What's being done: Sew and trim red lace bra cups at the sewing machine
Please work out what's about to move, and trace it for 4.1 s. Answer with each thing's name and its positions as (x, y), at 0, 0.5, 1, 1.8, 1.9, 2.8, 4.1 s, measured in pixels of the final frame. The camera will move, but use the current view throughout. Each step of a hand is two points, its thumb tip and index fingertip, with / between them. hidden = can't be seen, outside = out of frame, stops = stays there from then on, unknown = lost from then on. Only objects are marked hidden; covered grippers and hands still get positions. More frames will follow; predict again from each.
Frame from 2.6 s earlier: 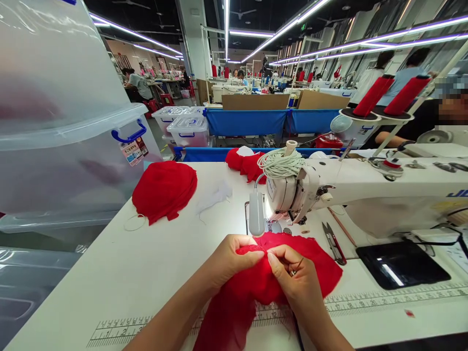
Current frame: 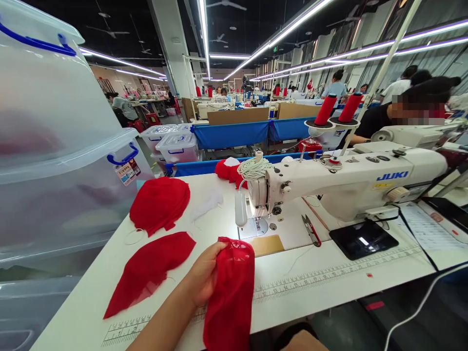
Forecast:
red lace bra cup: (231, 292) (260, 284) (260, 273) (244, 253) (242, 253) (249, 276) (240, 264)
wooden-handled awl with black cord: (290, 270) (297, 272) (295, 269) (290, 269) (289, 271) (281, 282) (278, 272)
left hand: (233, 246)/(232, 252) (243, 239)/(249, 249) (238, 233)/(249, 235) (221, 231)/(231, 225) (221, 231)/(232, 225) (251, 235)/(249, 245) (233, 217)/(231, 223)
right hand: (263, 348)/outside (269, 244)/(270, 259) (267, 247)/(264, 249) (276, 235)/(272, 237) (273, 236)/(269, 236) (265, 235)/(268, 248) (263, 243)/(259, 232)

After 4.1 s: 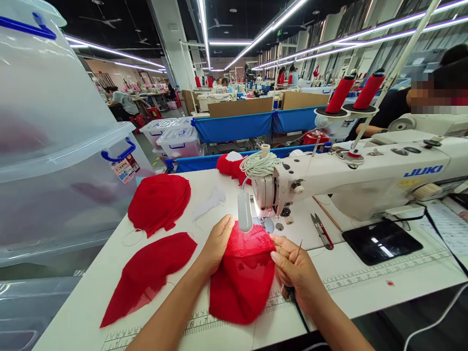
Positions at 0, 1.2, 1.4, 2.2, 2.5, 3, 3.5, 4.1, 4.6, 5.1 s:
red lace bra cup: (245, 273) (255, 259) (255, 259) (257, 257) (263, 267) (272, 256) (266, 255) (260, 255) (258, 250) (254, 249)
left hand: (236, 219)/(234, 226) (241, 228)/(239, 235) (243, 228)/(241, 235) (242, 225)/(238, 234) (261, 238)/(257, 250) (252, 242)/(253, 246) (243, 230)/(247, 240) (242, 227)/(245, 231) (238, 226)/(235, 223) (233, 225)/(233, 223)
right hand: (271, 251)/(266, 236) (285, 240)/(288, 243) (286, 240)/(289, 243) (280, 246)/(280, 240) (268, 249)/(275, 251) unknown

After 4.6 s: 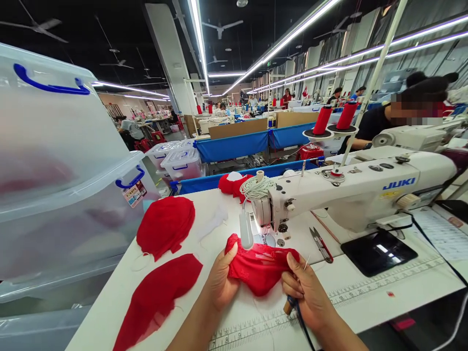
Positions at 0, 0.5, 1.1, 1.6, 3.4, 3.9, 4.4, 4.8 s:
red lace bra cup: (260, 266) (257, 266) (246, 258) (246, 256) (243, 286) (253, 300) (267, 300) (272, 289)
wooden-handled awl with black cord: (291, 300) (289, 303) (293, 304) (290, 297) (334, 250) stops
left hand: (241, 244)/(239, 242) (236, 243)/(237, 241) (230, 248)/(230, 237) (227, 246)/(229, 236) unknown
right hand: (288, 254)/(295, 268) (283, 256)/(287, 266) (275, 268)/(272, 258) (275, 261)/(271, 252) (248, 311)/(245, 296) (268, 275)/(270, 282) (275, 269)/(277, 273) (277, 265)/(272, 261)

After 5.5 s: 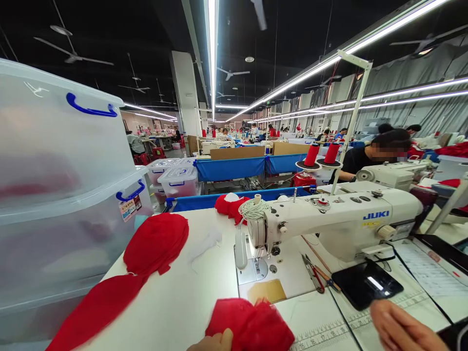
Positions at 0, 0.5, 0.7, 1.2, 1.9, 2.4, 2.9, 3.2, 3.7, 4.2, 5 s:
red lace bra cup: (255, 335) (248, 347) (250, 350) (241, 335) (250, 340) outside outside outside outside outside (275, 325)

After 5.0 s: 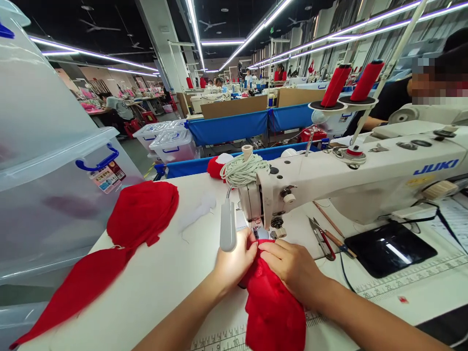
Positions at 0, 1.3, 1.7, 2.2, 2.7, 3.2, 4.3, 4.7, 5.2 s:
red lace bra cup: (272, 297) (276, 282) (276, 284) (277, 286) (273, 290) (270, 293) (276, 289) (276, 285) (276, 284)
gray gooseneck sewing lamp: (227, 226) (227, 226) (227, 226) (227, 226) (228, 225) (238, 225) (234, 230) stops
left hand: (251, 243)/(252, 248) (268, 277)/(257, 246) (267, 273)/(257, 245) (266, 270)/(257, 243) (225, 243)/(223, 228) (233, 251)/(247, 240) (269, 282)/(259, 244) (270, 286)/(257, 250) (267, 283)/(257, 248)
right hand: (266, 257)/(262, 261) (270, 252)/(260, 250) stops

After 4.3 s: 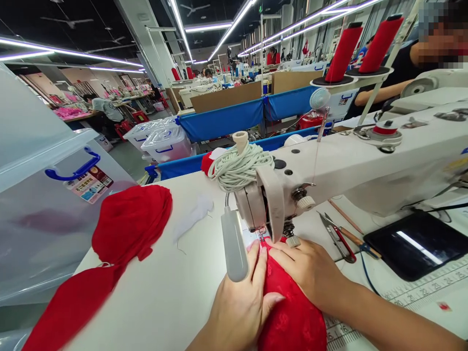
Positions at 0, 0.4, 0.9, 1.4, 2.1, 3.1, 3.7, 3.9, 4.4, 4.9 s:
left hand: (281, 296)/(265, 250) (283, 302)/(264, 257) (278, 296)/(264, 255) (279, 295)/(264, 252) (273, 291)/(263, 251) (274, 291)/(264, 255) (274, 292)/(262, 253) (278, 291)/(263, 253) (276, 290)/(265, 272) (285, 306)/(266, 256)
right hand: (279, 261)/(269, 256) (281, 264)/(272, 263) (283, 262)/(274, 267) (280, 259)/(274, 264) (280, 260)/(275, 264) (278, 259)/(275, 262) (280, 259)/(278, 264) (279, 257)/(276, 260) (282, 255)/(273, 257) (282, 255)/(276, 261)

